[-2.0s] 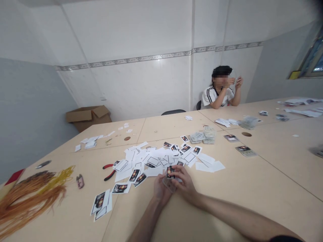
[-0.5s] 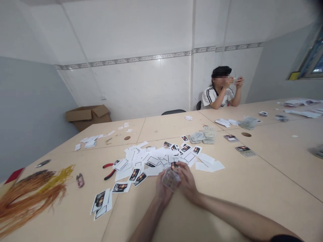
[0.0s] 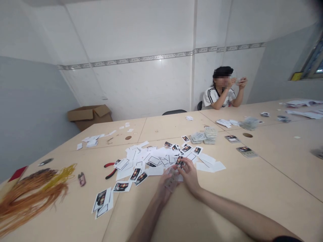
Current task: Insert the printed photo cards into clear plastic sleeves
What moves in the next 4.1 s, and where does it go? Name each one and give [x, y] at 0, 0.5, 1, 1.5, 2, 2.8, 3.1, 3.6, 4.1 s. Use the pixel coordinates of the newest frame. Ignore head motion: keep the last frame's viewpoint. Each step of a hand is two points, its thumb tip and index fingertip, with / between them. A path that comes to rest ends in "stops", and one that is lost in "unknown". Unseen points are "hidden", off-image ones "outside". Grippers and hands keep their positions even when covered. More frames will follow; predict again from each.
printed photo card: [180, 163] [179, 162] [179, 162] [179, 159] [180, 164] [181, 169] [175, 175] [173, 180] [172, 180]
left hand: [172, 173]/[176, 166] [172, 174]/[174, 165] [174, 175]/[174, 164] [176, 177]/[175, 164] [178, 180]/[177, 166] [167, 170]/[172, 163] stops
right hand: [180, 168]/[180, 162] [183, 163]/[188, 155] [180, 166]/[187, 156] [180, 164]/[185, 159] [180, 164]/[179, 166] [175, 171]/[177, 170] [170, 177]/[172, 179] [169, 181]/[174, 185] [168, 181]/[171, 184]

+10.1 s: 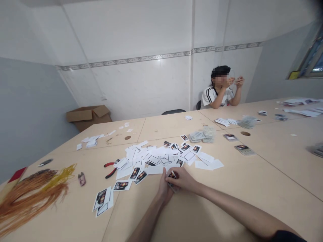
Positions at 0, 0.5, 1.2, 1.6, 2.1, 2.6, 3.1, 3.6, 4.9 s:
left hand: [167, 167]/[176, 172] [167, 167]/[177, 173] [168, 167]/[175, 179] [173, 170]/[182, 177] [168, 169]/[180, 182] [169, 167]/[180, 178] [168, 167]/[179, 176] [165, 167]/[178, 173] [166, 165]/[178, 170]
right hand: [168, 180]/[168, 180] [171, 185]/[169, 181] [169, 173]/[171, 179] [172, 171]/[174, 177] [173, 173]/[177, 179] [173, 170]/[178, 177] [173, 171]/[177, 179] [173, 172]/[177, 179] [175, 167]/[176, 171]

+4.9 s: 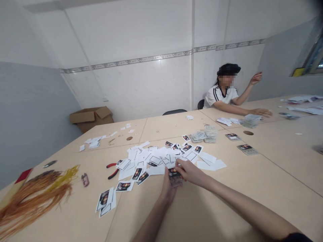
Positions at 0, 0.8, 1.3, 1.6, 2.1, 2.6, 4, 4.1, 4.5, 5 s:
printed photo card: [174, 173] [171, 170] [171, 170] [171, 169] [172, 169] [172, 170] [174, 171] [174, 171] [173, 171] [166, 169]
clear plastic sleeve: [175, 179] [173, 176] [173, 175] [172, 175] [173, 175] [173, 174] [175, 175] [175, 175] [174, 175] [168, 173]
left hand: [168, 166]/[180, 171] [164, 164]/[176, 168] [164, 164]/[176, 168] [165, 165]/[175, 167] [166, 166]/[175, 168] [167, 167]/[175, 167] [169, 170]/[175, 167] [169, 170]/[175, 167] [168, 169]/[176, 168] [160, 165]/[170, 165]
right hand: [177, 168]/[178, 171] [174, 166]/[173, 163] [174, 165]/[176, 168] [175, 164]/[176, 169] [177, 164]/[178, 169] [177, 164]/[178, 168] [178, 166]/[179, 169] [177, 166]/[179, 169] [175, 167]/[180, 168] [182, 161]/[186, 166]

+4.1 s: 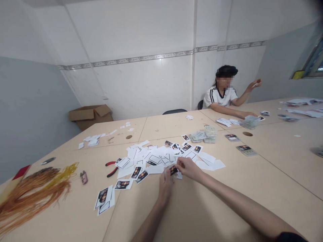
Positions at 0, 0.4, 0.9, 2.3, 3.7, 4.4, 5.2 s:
printed photo card: [173, 170] [172, 170] [165, 168] [171, 172] stops
clear plastic sleeve: [174, 174] [173, 174] [167, 172] [173, 171] stops
left hand: [169, 169]/[175, 167] [167, 168]/[175, 167] [159, 164]/[170, 164] [180, 175]/[174, 170] stops
right hand: [177, 166]/[178, 168] [174, 166]/[179, 168] [181, 161]/[185, 165] [177, 166]/[178, 170] [179, 164]/[177, 171] [176, 167]/[175, 169] [178, 165]/[177, 171]

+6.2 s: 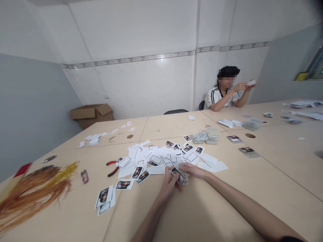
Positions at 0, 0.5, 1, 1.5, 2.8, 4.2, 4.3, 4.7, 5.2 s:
clear plastic sleeve: [179, 175] [180, 176] [181, 175] [182, 175] [174, 170] [176, 167] stops
left hand: [180, 173]/[175, 171] [176, 170]/[175, 170] [182, 175]/[180, 168] [177, 170]/[175, 162] [179, 173]/[179, 175] [181, 174]/[180, 171] stops

